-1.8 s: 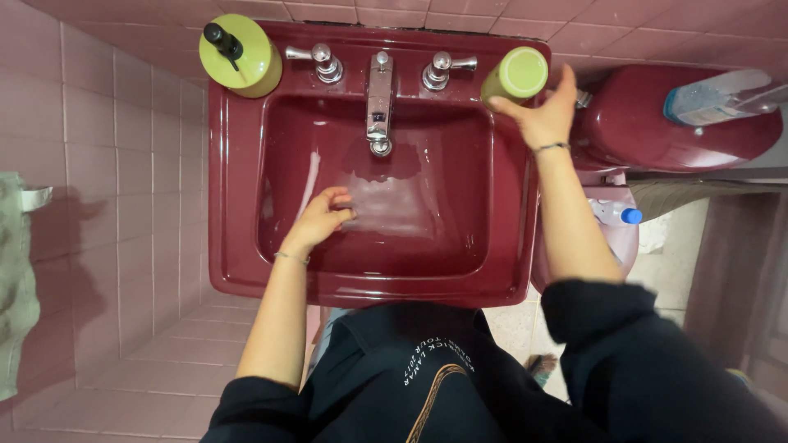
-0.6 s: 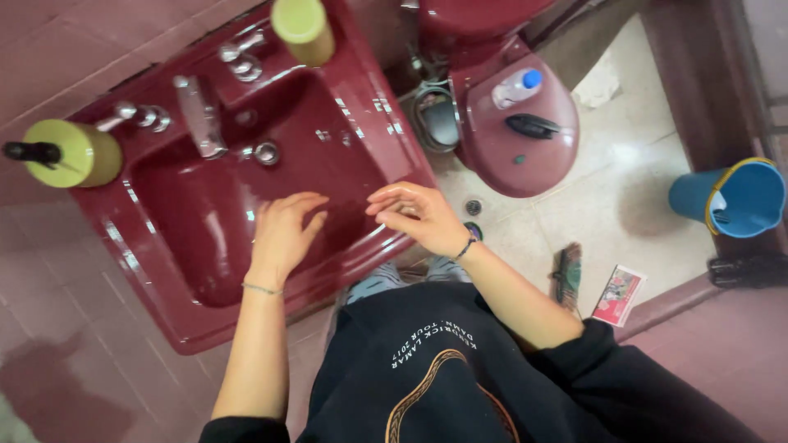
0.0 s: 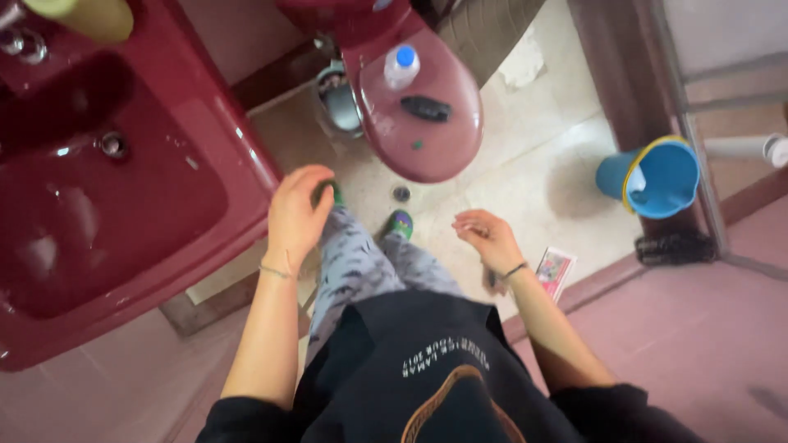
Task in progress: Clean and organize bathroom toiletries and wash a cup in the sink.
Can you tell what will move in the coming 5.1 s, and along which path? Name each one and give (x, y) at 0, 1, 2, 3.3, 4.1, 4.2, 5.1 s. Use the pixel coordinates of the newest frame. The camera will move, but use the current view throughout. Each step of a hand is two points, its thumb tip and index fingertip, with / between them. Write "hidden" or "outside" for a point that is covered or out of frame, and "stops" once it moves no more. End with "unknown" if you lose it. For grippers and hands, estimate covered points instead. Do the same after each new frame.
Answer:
black scrub brush with blue bristles: (425, 108) (445, 118) (619, 200) (627, 144) (633, 131) (630, 130) (650, 122)
blue bucket with yellow handle: (651, 178) (651, 178) (651, 178) (651, 178) (658, 129) stops
left hand: (327, 189)/(327, 175) (402, 215)/(396, 214) (406, 204)/(403, 204) (598, 135)/(581, 126) (612, 138)/(604, 127) (611, 140)/(602, 130) (617, 151)/(610, 145)
right hand: (458, 231)/(457, 218) (453, 134)/(459, 114) (606, 211)/(611, 215) (625, 150)/(622, 154) (652, 170)/(654, 166) (644, 183)/(647, 180) (619, 189)/(615, 192)

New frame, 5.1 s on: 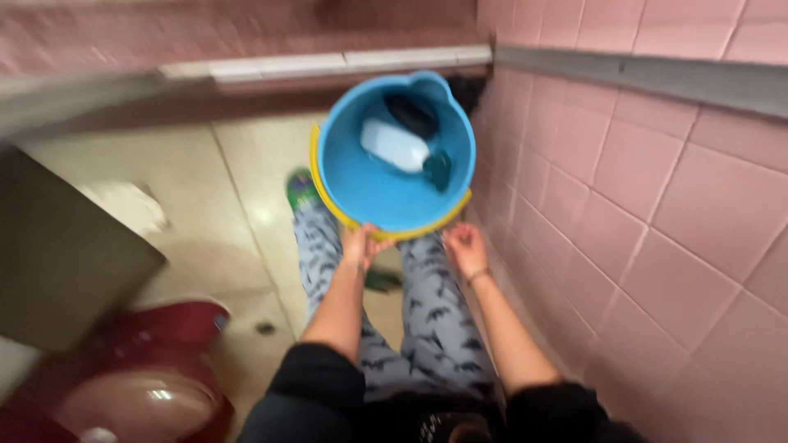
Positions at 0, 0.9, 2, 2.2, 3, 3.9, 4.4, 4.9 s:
black scrub brush with blue bristles: (412, 114) (475, 117) hidden hidden hidden hidden hidden hidden
blue bucket with yellow handle: (394, 156) (485, 156) (535, 294) stops
clear plastic cleaner bottle: (93, 403) (93, 403) (93, 403) (93, 403) (93, 403) (93, 403) (93, 403) (113, 403)
blue bottle cap: (55, 437) (55, 437) (55, 437) (55, 437) (55, 437) (55, 437) (55, 437) (89, 427)
left hand: (375, 228)/(371, 214) (428, 197)/(422, 183) (307, 389)/(305, 379) outside outside outside outside outside
right hand: (447, 239)/(456, 233) (504, 205)/(511, 197) (457, 303)/(455, 297) (394, 360)/(395, 345) outside outside outside (118, 419)/(80, 411)

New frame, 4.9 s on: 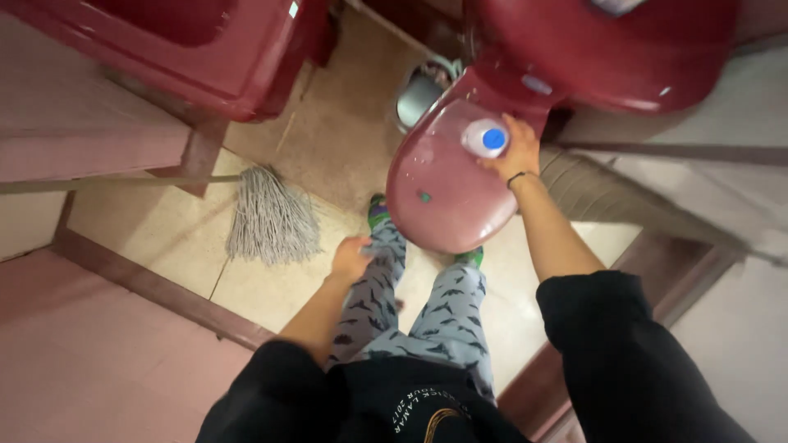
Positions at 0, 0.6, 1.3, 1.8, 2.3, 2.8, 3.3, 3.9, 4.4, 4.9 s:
clear plastic cleaner bottle: (484, 138) (478, 128) (482, 127) (493, 148) (754, 87) outside (690, 369) outside outside outside
blue bottle cap: (492, 139) (493, 129) (497, 130) (511, 155) outside outside (773, 436) outside outside outside
clear spray bottle with white trigger: (618, 4) (618, 4) (618, 4) (618, 4) (618, 4) outside (680, 127) (586, 376) (561, 354) hidden
left hand: (369, 257)/(368, 243) (429, 188)/(433, 184) (418, 111)/(418, 92) (393, 189)/(392, 175) (472, 189)/(472, 167) outside outside (604, 421)/(623, 409) (558, 361)/(566, 362) (567, 387)/(564, 378)
right hand: (480, 165)/(507, 116) (476, 143)/(497, 110) (481, 145)/(502, 112) (492, 168)/(519, 136) (749, 117)/outside outside (699, 403)/(767, 400) outside outside outside

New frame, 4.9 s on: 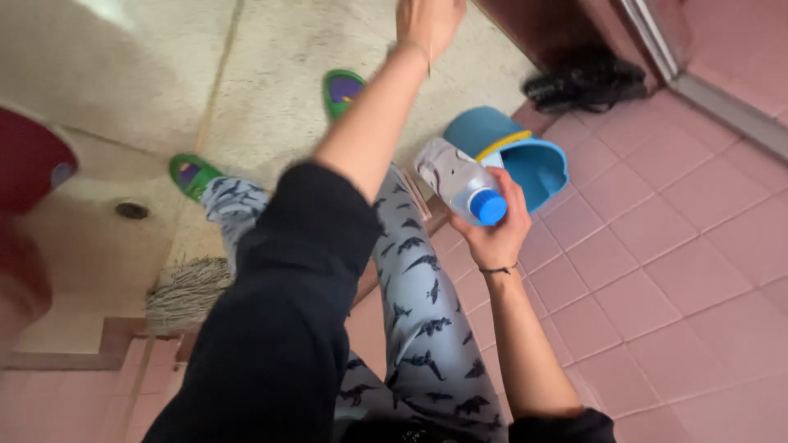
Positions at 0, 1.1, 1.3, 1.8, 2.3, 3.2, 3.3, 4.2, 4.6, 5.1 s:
clear plastic cleaner bottle: (453, 177) (151, 351) (121, 366) outside outside (57, 440) (48, 442) (38, 418) (109, 345) (131, 304)
blue bottle cap: (488, 207) (172, 352) (135, 371) outside outside (18, 438) outside outside outside outside
maroon toilet lid: hidden (125, 124) (118, 125) outside outside outside stops
left hand: (462, 2)/outside (219, 197)/(218, 193) (226, 205)/(218, 197) (62, 352)/(72, 345) outside outside/(21, 439) outside outside outside/(34, 441) outside/(86, 442)
right hand: (452, 217)/(490, 177) (174, 377)/(148, 327) (143, 388)/(109, 343) outside outside outside/(23, 420) outside/(8, 424) (82, 426)/outside (130, 363)/(77, 321) (146, 325)/(107, 280)

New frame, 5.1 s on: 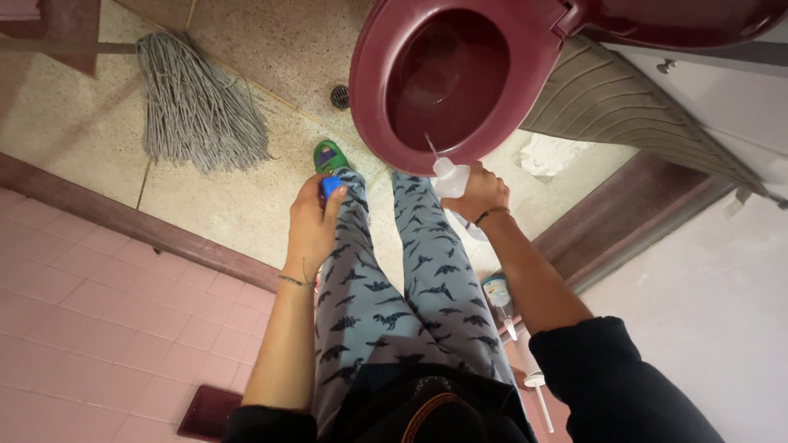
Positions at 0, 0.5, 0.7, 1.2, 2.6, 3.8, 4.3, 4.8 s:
clear plastic cleaner bottle: (459, 191) (473, 199) (493, 191) (507, 145) (502, 273) (541, 397) (531, 383) (533, 316)
blue bottle cap: (330, 187) (329, 188) (330, 188) (333, 190) (524, 299) (561, 395) (545, 383) (539, 307)
left hand: (342, 187)/(328, 176) (342, 189)/(329, 178) (344, 188)/(329, 178) (346, 191)/(332, 180) (541, 318)/(541, 265) (555, 416)/(568, 386) (542, 395)/(555, 373) (535, 316)/(544, 301)
right hand: (446, 202)/(470, 172) (458, 210)/(483, 181) (474, 199)/(503, 171) (489, 147)/(531, 118) (473, 291)/(528, 249) (507, 409)/(541, 347) (509, 376)/(545, 360) (418, 276)/(417, 275)

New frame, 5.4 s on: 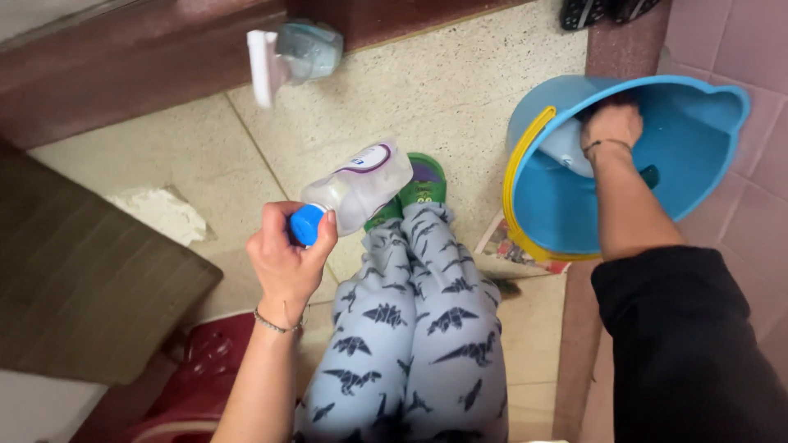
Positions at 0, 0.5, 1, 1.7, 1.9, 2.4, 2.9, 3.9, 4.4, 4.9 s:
black scrub brush with blue bristles: (603, 113) hidden hidden outside outside outside outside outside outside outside
clear plastic cleaner bottle: (358, 188) (224, 418) outside outside outside outside outside outside outside outside
blue bottle cap: (308, 225) outside outside outside outside outside outside outside outside hidden
left hand: (331, 214)/(301, 216) outside outside outside outside outside outside outside outside outside
right hand: (593, 110)/(603, 105) (493, 269)/(537, 231) outside outside outside outside outside outside outside outside

